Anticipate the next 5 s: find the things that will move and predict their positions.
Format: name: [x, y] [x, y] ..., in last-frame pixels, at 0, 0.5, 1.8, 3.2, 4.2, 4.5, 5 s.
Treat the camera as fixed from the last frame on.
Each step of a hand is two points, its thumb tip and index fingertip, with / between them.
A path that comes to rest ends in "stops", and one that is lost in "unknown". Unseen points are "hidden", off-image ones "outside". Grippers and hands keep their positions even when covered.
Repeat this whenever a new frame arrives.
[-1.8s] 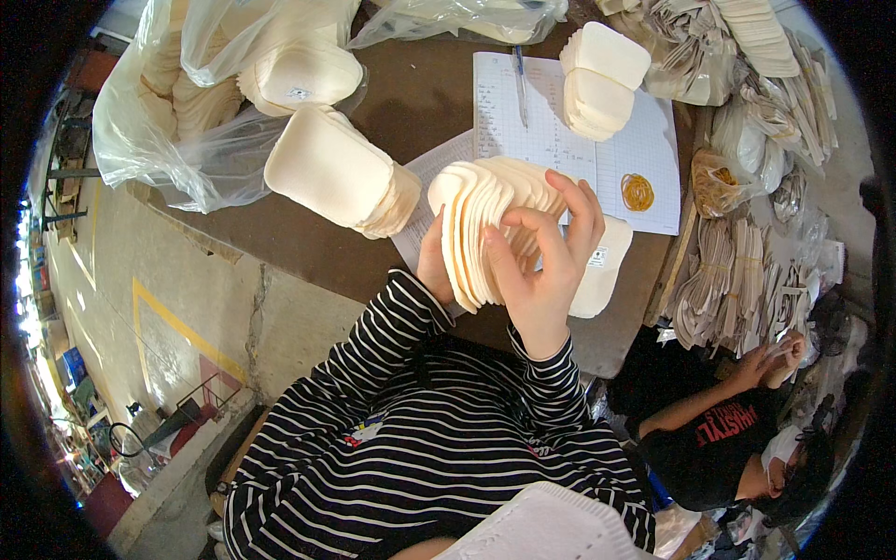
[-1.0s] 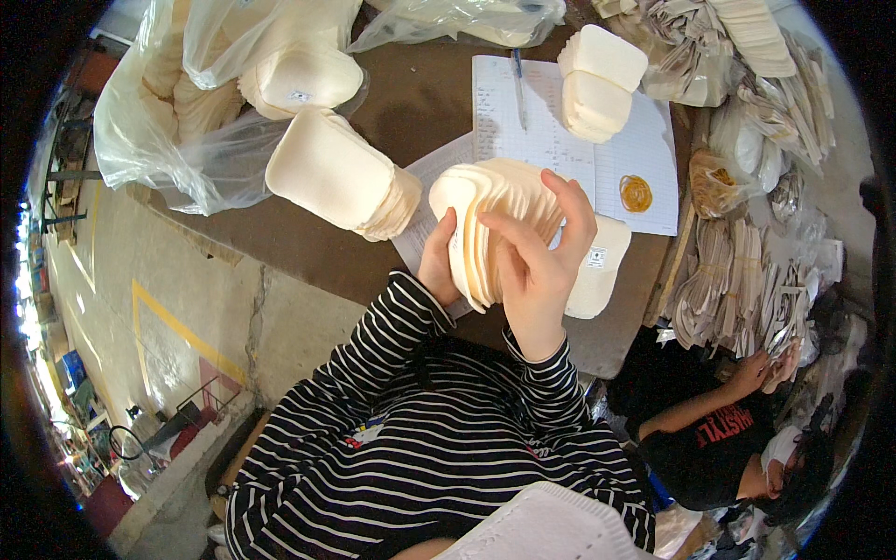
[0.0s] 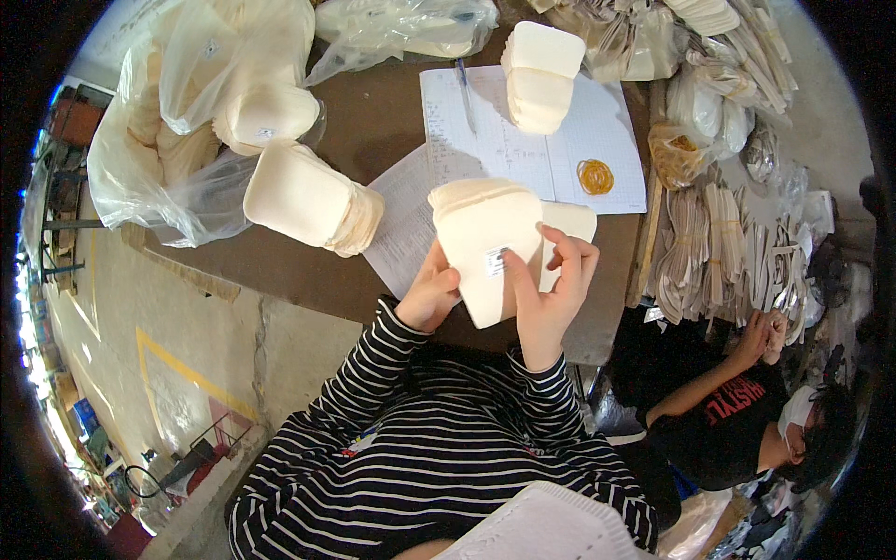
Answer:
stack of cream foam pads: [490, 245] [484, 241] [457, 251] [454, 267] [445, 266] [459, 358] [411, 239]
yellow rubber band: hidden hidden hidden [593, 180] [526, 289] [464, 300] [590, 269]
left hand: [454, 269]/[464, 223] [433, 242]/[456, 218] [451, 291]/[465, 215] [435, 287]/[448, 231] [410, 263]/[453, 248] [465, 359]/[483, 315] [393, 256]/[399, 221]
right hand: [510, 261]/[546, 229] [528, 249]/[540, 242] [461, 299]/[498, 184] [589, 194]/[595, 187] [530, 256]/[534, 193] [501, 402]/[468, 310] [729, 301]/[721, 256]

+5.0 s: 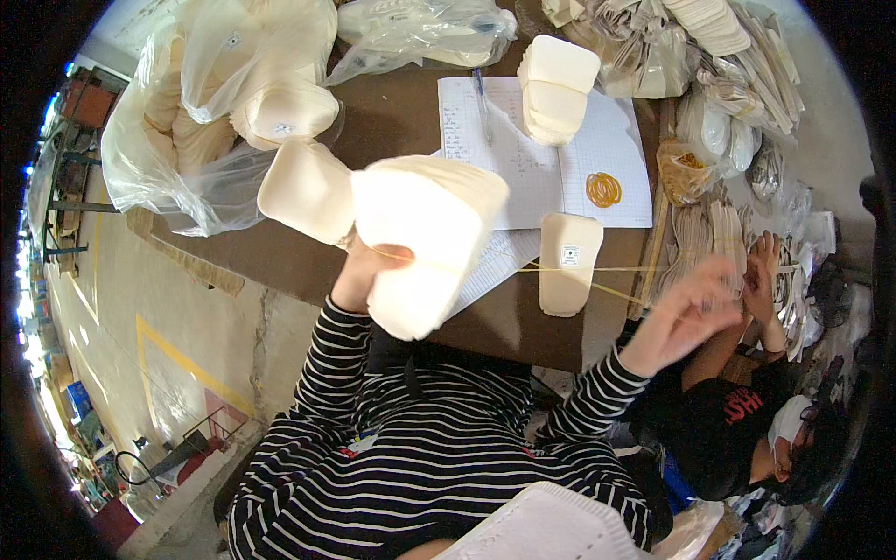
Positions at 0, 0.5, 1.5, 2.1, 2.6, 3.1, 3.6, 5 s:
stack of cream foam pads: [423, 241] [452, 302] [425, 243] [514, 234] [507, 237] [576, 58] [554, 65] [554, 65]
stack of cream foam pads: [307, 189] [307, 189] [307, 189] [307, 189] [307, 189] [307, 189] [307, 189] [355, 178]
banded bundle of cream foam pads: [374, 224] [374, 224] [374, 224] [374, 224] [374, 224] [374, 224] [374, 224] [371, 250]
yellow rubber band: [595, 277] [454, 328] [443, 250] [502, 252] [508, 247] [566, 53] [552, 66] [552, 66]
left hand: [404, 257]/[411, 223] [434, 308]/[460, 303] [423, 254]/[431, 223] [461, 239]/[460, 218] [482, 237]/[435, 159] [330, 234]/[322, 205] [306, 233]/[320, 224] [361, 240]/[344, 206]
right hand: [728, 313]/[721, 270] [508, 337]/[528, 216] [516, 322]/[496, 300] [541, 231]/[544, 193] [526, 226]/[543, 188] [614, 54]/[607, 54] [417, 120]/[441, 77] [356, 209]/[387, 144]

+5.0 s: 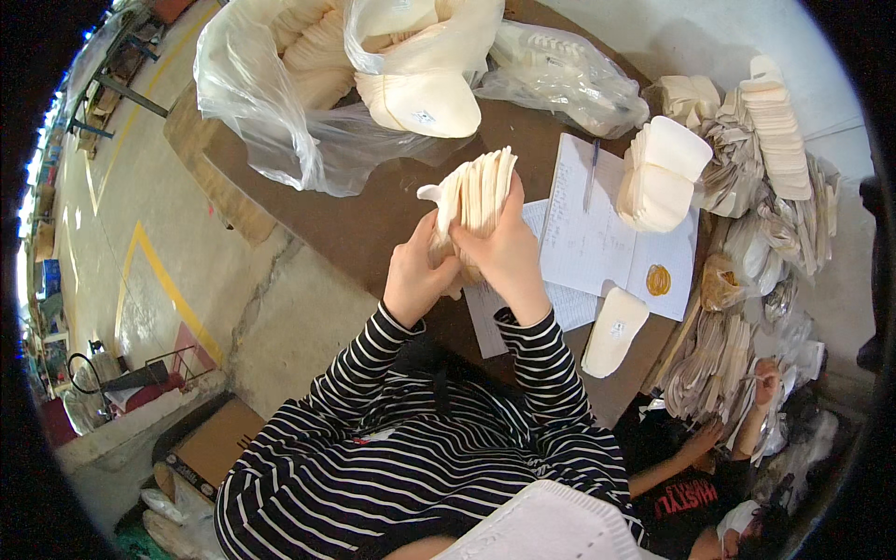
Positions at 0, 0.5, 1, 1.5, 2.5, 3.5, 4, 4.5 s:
stack of cream foam pads: [476, 196] [588, 223] [525, 309] [521, 310] [532, 296] [541, 276] stops
banded bundle of cream foam pads: [456, 266] [392, 201] stops
left hand: [451, 253]/[443, 213] [382, 219]/[369, 187] [491, 336]/[494, 237] [490, 332]/[491, 248] [497, 312]/[491, 268] [500, 321]/[497, 272] [487, 320]/[496, 285] [486, 312]/[495, 286]
right hand: [461, 223]/[508, 174] [602, 241]/[612, 205] [532, 358]/[557, 286] [521, 349]/[567, 298] [532, 342]/[564, 295] [538, 348]/[561, 326] [535, 341]/[566, 311] [539, 339]/[562, 315]

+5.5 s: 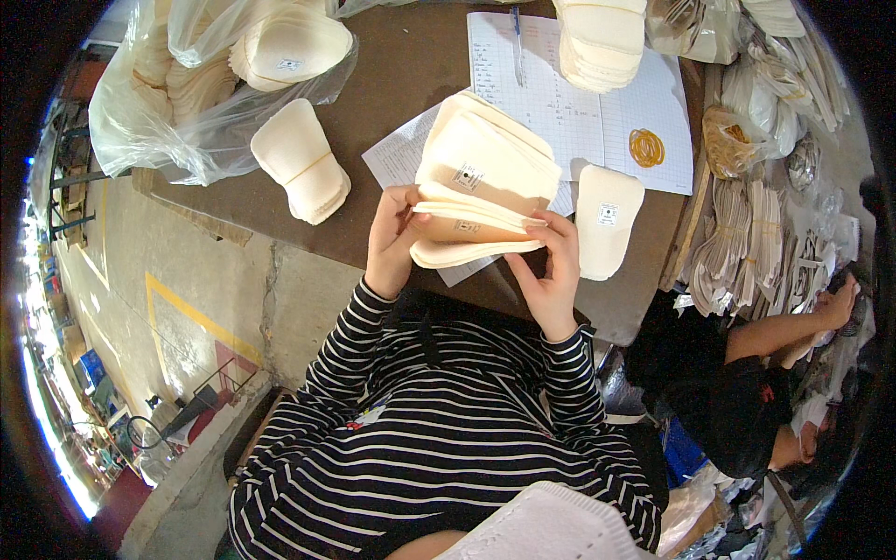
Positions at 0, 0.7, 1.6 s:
left hand: [424, 211]/[422, 198] [427, 237]/[424, 218] [442, 237]/[434, 223]
right hand: [508, 254]/[529, 226] [514, 240]/[542, 220] [518, 250]/[534, 250]

